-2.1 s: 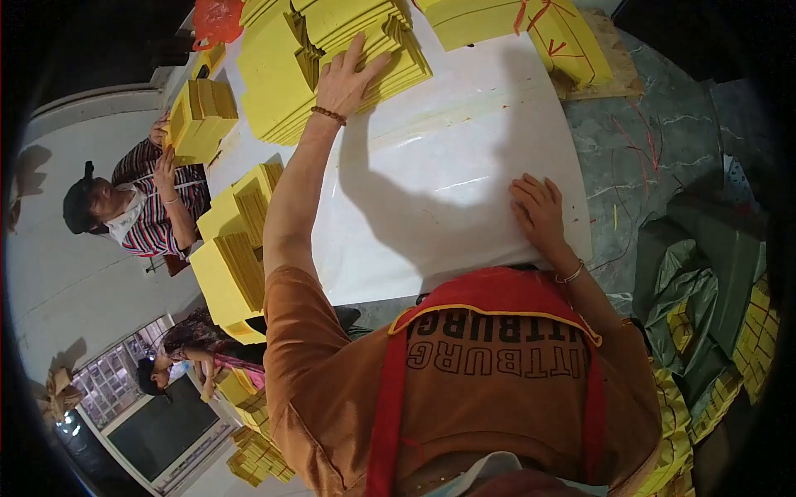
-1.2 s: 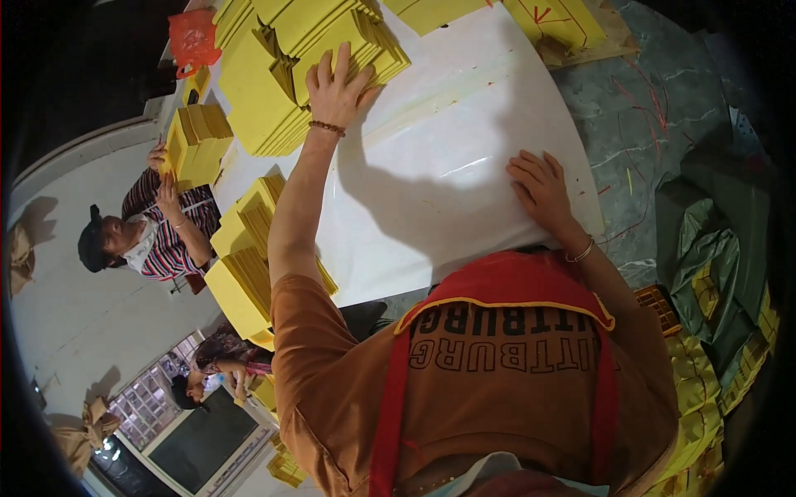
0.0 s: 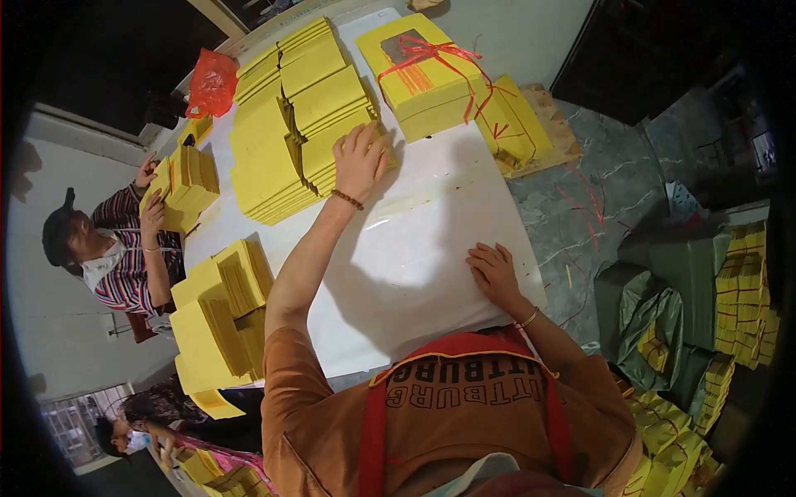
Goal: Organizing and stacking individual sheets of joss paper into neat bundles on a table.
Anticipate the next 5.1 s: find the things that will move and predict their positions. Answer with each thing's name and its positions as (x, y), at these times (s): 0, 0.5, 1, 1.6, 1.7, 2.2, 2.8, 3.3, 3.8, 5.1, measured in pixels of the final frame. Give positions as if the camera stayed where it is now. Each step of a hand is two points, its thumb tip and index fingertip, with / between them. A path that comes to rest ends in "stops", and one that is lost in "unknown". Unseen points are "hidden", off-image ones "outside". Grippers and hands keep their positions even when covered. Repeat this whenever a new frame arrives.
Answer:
tall stack of yellow joss paper with silver foil: (420, 72) (419, 72) (432, 86) (479, 247) (474, 256) (467, 275) stops
red plastic ribbon: (429, 52) (443, 53) (449, 52) (538, 249) (532, 265) (511, 295) (509, 294) (525, 356) (526, 236) (428, 346)
left hand: (384, 153)/(386, 135) (433, 55)/(427, 45) (434, 59)/(426, 60) (495, 239)/(496, 231) (499, 255)/(496, 249) (464, 264)/(476, 230) (471, 261)/(475, 252) (589, 348)/(603, 180) (498, 269)/(501, 230) (423, 358)/(419, 349)
right hand: (475, 270)/(471, 262) (468, 278)/(464, 270) (466, 284)/(460, 278) (511, 246)/(501, 228) (504, 244)/(492, 235) (492, 258)/(488, 230) (512, 213)/(484, 226) (496, 252)/(476, 228) (575, 174)/(571, 143) (528, 220)/(520, 215)

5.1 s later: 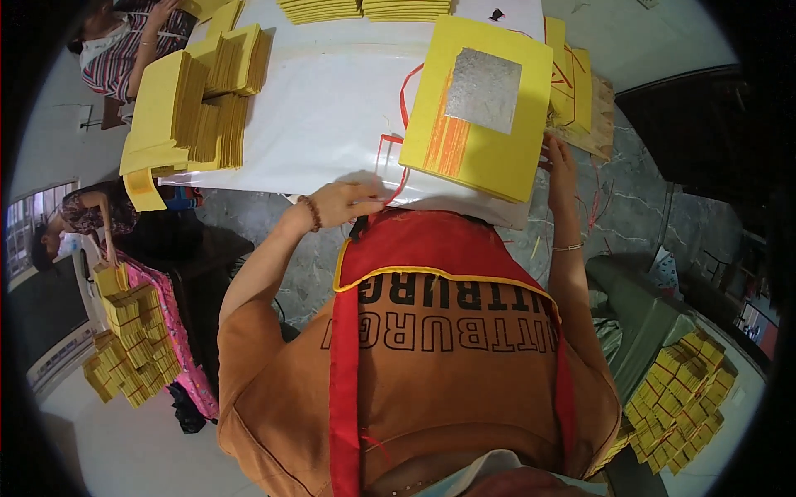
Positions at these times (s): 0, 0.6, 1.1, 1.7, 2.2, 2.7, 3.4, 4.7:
red plastic ribbon: (403, 155) (391, 167) stops
folded yellow joss paper bundle: hidden hidden hidden hidden hidden (492, 105) (491, 104) (498, 141)
left hand: (376, 207)/(377, 199) (401, 91)/(408, 77) (431, 107)/(439, 98) (408, 83)/(436, 68) (434, 174)/(454, 130) (437, 149)/(438, 141) (433, 140)/(432, 141) (439, 137)/(447, 122)
right hand: (551, 140)/(544, 134) (542, 134)/(524, 122) (528, 140)/(519, 125) unknown

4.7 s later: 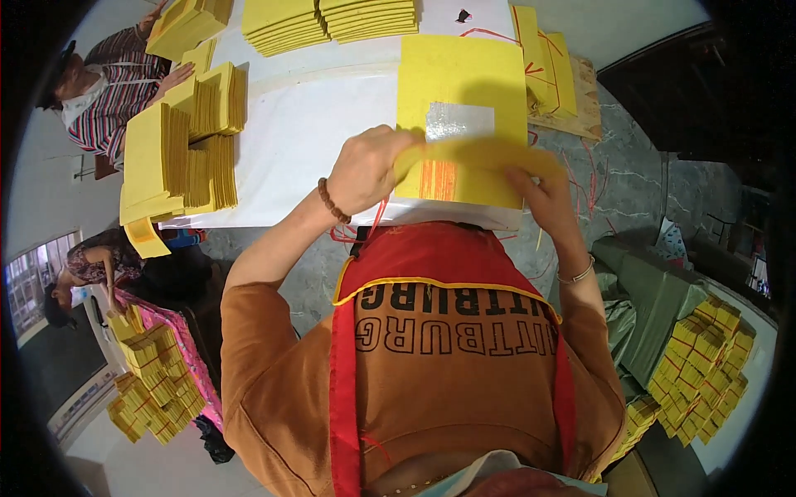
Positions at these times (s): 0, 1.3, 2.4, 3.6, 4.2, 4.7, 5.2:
folded yellow joss paper bundle: (475, 154) (466, 107) (392, 63) (335, 116) stops
left hand: (418, 160)/(423, 142) (482, 187)/(507, 136) (403, 89)/(421, 51) (432, 191)/(446, 166) (425, 162)/(422, 160) (418, 154)/(418, 159) (422, 159)/(422, 161)
right hand: (506, 180)/(499, 160) (508, 129)/(513, 106) (548, 164)/(566, 123) (498, 167)/(495, 147) (539, 157)/(503, 142) (500, 184)/(502, 140) (503, 169)/(503, 141)

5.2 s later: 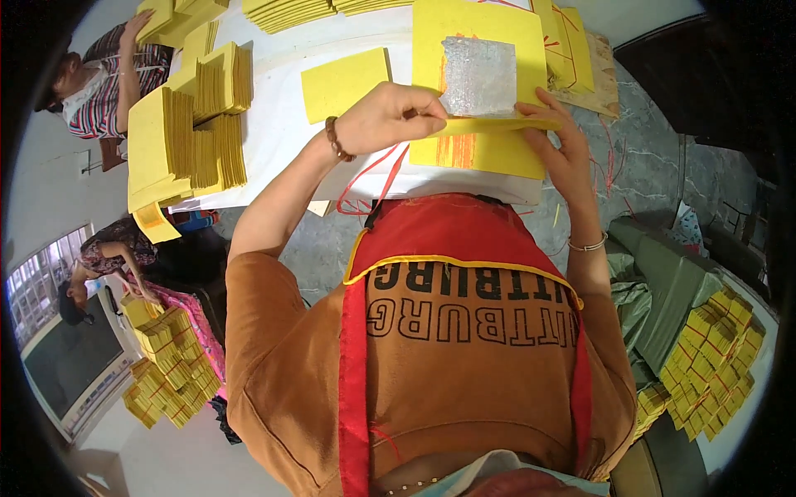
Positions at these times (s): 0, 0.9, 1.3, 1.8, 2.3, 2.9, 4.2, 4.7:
folded yellow joss paper bundle: (480, 80) (478, 82) (478, 79) (473, 80) (469, 73) (339, 81) stops
left hand: (437, 128)/(437, 130) (426, 93)/(421, 69) (426, 87)/(405, 53) (478, 163)/(493, 105) (479, 110)/(505, 77) (347, 96)/(354, 72) (458, 172)/(478, 112) (449, 164)/(464, 136)
right hand: (523, 140)/(521, 110) (529, 109)/(529, 87) (525, 100)/(530, 76) (522, 116)/(533, 88) (535, 145)/(542, 105) (505, 159)/(502, 122) (498, 177)/(499, 124) (503, 174)/(506, 133)

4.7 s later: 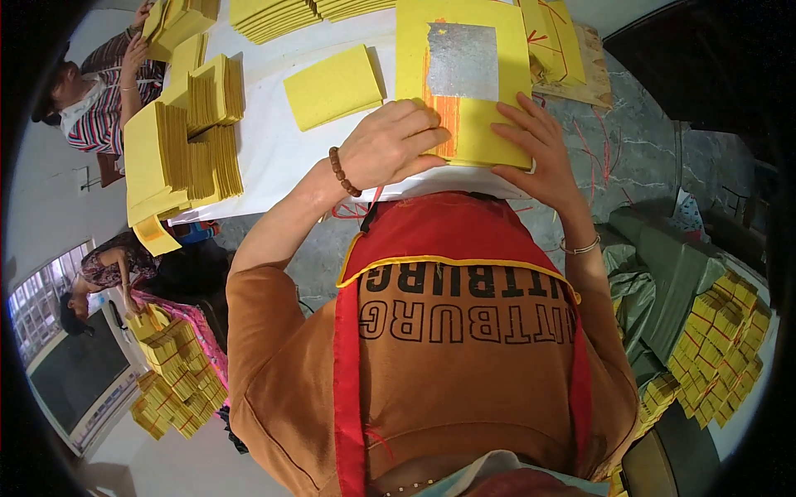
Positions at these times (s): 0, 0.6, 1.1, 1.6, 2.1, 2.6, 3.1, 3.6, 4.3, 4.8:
folded yellow joss paper bundle: (332, 87) (332, 87) (332, 87) (332, 87) (332, 87) (332, 87) (332, 87) (332, 87) (323, 121) (361, 108)
folded yellow joss paper bundle: (463, 82) (463, 80) (465, 77) (465, 99) (461, 78) (461, 77) (462, 78) (465, 79) (323, 115) (337, 89)
left hand: (439, 162)/(452, 133) (430, 132)/(431, 131) (433, 144)/(441, 122) (406, 128)/(445, 112) (420, 87)/(419, 96) (417, 71)/(412, 88) (473, 144)/(479, 86) (471, 130)/(484, 89) (310, 136)/(316, 123) (345, 110)/(349, 83)
right hand: (494, 169)/(494, 127) (504, 163)/(504, 118) (512, 139)/(510, 119) (522, 134)/(523, 110) (520, 99)/(524, 71) (513, 97)/(514, 73) (514, 98)/(517, 73) (488, 154)/(492, 115) (566, 111)/(554, 91) (540, 123)/(531, 111)

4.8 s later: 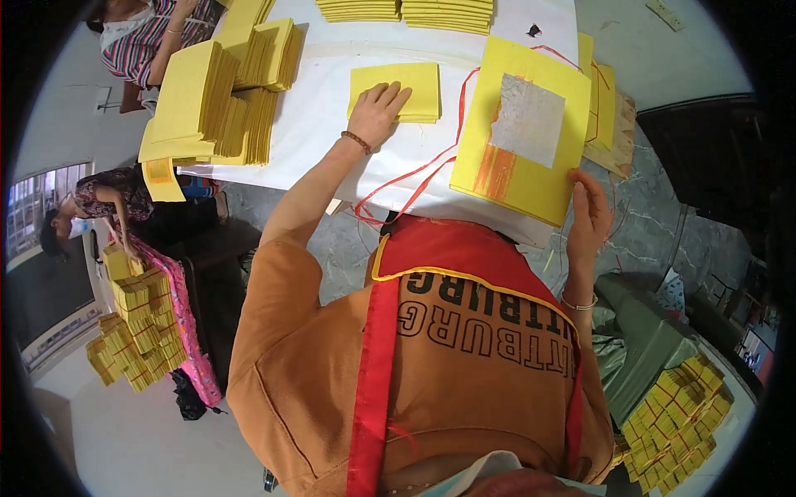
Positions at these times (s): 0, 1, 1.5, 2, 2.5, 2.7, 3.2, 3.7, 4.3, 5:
folded yellow joss paper bundle: (396, 91) (403, 92) (412, 92) stops
left hand: (395, 114)/(407, 89) (430, 95)/(439, 84) (488, 182)/(495, 168) (486, 151)/(486, 154) (486, 160)/(500, 145) (461, 132)/(500, 123) (478, 132)/(464, 139) (479, 122)/(471, 87) (504, 203)/(534, 153) (509, 145)/(540, 123)
right hand: (578, 186)/(574, 173) (560, 185)/(562, 170) (567, 182)/(560, 169) (591, 180)/(563, 163) (551, 184)/(562, 168) (556, 181)/(565, 166) (551, 178)/(553, 159) (557, 148)/(570, 130) (552, 157)/(568, 136) (598, 186)/(597, 159)

